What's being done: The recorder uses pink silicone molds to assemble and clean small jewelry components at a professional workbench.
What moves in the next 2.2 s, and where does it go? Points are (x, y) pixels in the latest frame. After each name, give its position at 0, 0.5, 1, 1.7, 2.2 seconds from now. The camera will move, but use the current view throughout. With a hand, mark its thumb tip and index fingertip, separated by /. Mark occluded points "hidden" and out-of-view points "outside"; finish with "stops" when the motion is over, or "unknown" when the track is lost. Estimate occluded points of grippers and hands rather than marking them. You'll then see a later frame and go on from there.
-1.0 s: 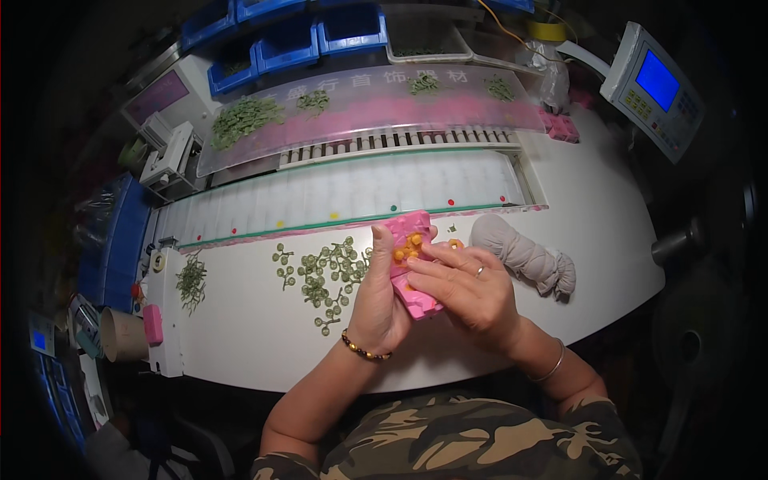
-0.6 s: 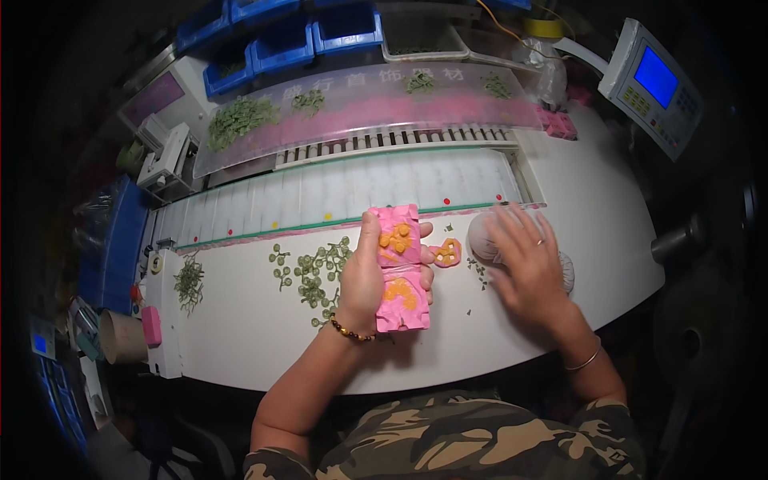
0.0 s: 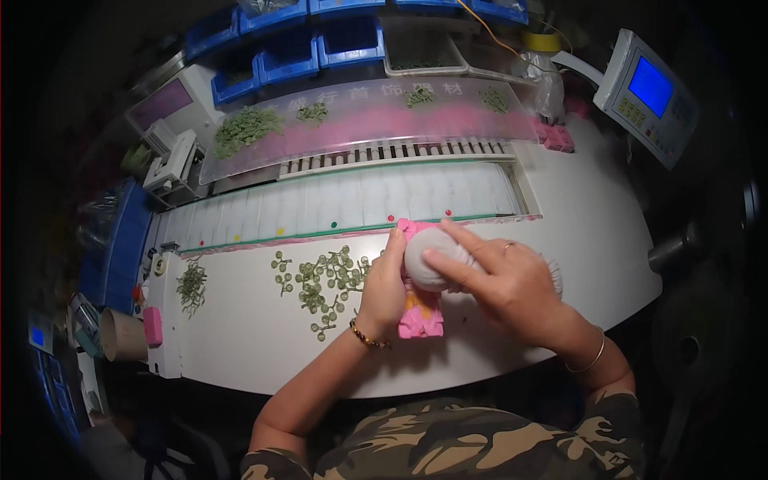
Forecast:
pink two-part silicone mold: (419, 282) (364, 247) (365, 241) (376, 242) (462, 266)
gray tied cloth powder pouch: (468, 264) (477, 247) (527, 254) stops
left hand: (389, 221)/(431, 236) (321, 230)/(382, 210) (305, 231)/(377, 205) (320, 213)/(389, 210) (481, 313)/(452, 244)
right hand: (476, 278)/(434, 251) (477, 290)/(454, 250) (523, 264)/(503, 230) (431, 313)/(440, 306) (471, 252)/(454, 240)

